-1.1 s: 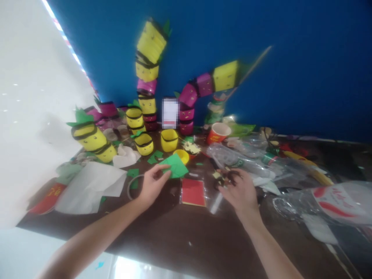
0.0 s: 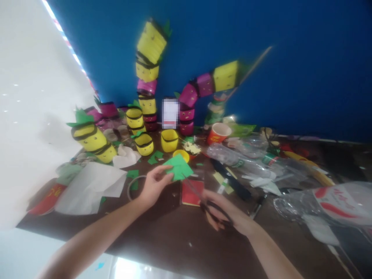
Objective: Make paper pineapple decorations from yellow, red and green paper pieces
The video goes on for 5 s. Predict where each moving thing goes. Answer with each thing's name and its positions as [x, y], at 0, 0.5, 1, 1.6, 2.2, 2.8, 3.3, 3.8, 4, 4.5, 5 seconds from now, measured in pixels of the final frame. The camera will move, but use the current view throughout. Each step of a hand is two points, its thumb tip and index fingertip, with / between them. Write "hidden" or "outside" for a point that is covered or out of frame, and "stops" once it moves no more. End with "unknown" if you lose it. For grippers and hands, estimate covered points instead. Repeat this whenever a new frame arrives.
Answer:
green paper square: [179, 167] [184, 171] [183, 173] [185, 178] [186, 181] [186, 184] [185, 184] [185, 178] [183, 177] stops
black-handled scissors: [206, 204] [203, 200] [202, 201] [204, 202] [203, 205] [204, 208] [204, 208] [201, 201] [201, 202] [200, 200] [199, 199]
left hand: [172, 174]/[170, 168] [177, 181]/[176, 171] [179, 184]/[172, 163] [181, 189]/[174, 165] [182, 191]/[174, 162] [181, 192]/[179, 165] [180, 190]/[178, 165] [180, 185]/[172, 172] [181, 186]/[177, 178] [181, 184]/[184, 184] [183, 185]/[184, 186]
right hand: [205, 205]/[204, 205] [201, 203]/[204, 206] [200, 205]/[202, 205] [201, 204]/[202, 205] [200, 205]/[198, 207] [201, 206]/[201, 210] [203, 207]/[202, 210] [197, 203]/[198, 205] [197, 203]/[196, 200] [196, 200]/[200, 202] [196, 197]/[199, 203]

